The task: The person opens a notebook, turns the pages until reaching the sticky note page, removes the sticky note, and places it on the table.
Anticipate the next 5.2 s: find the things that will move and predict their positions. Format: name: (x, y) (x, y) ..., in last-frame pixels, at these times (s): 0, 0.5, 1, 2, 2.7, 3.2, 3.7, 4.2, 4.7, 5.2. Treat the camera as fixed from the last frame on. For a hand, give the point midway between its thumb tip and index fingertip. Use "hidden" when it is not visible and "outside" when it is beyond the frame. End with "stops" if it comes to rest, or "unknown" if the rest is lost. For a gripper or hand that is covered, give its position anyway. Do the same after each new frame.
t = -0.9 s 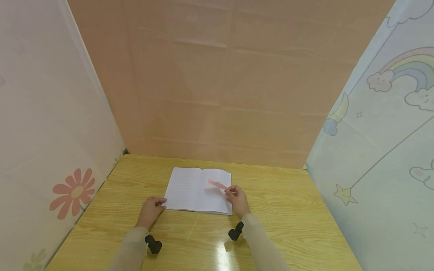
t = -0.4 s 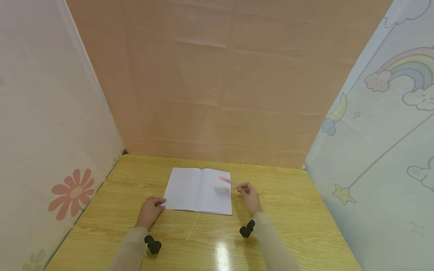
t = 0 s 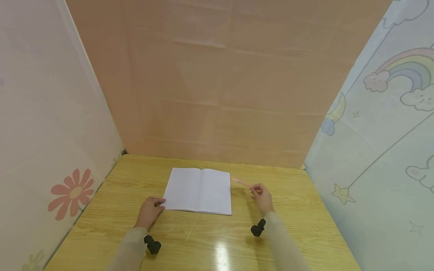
pink sticky note: (240, 182) (245, 188) (246, 193) stops
left hand: (165, 207) (165, 207) (165, 207) (165, 207) (165, 207) (165, 207) (165, 207) (163, 200) (161, 195) (160, 194)
right hand: (255, 191) (259, 196) (259, 199) (260, 193) (239, 194) (232, 204) (232, 210) stops

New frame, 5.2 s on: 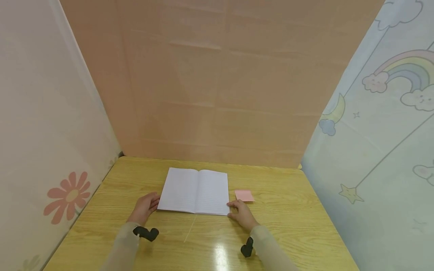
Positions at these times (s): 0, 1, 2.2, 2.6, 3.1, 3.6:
light blue notebook: (197, 191) (200, 190) (210, 190) (214, 190) stops
left hand: (158, 196) (175, 182) (207, 189) (214, 209) (211, 217) unknown

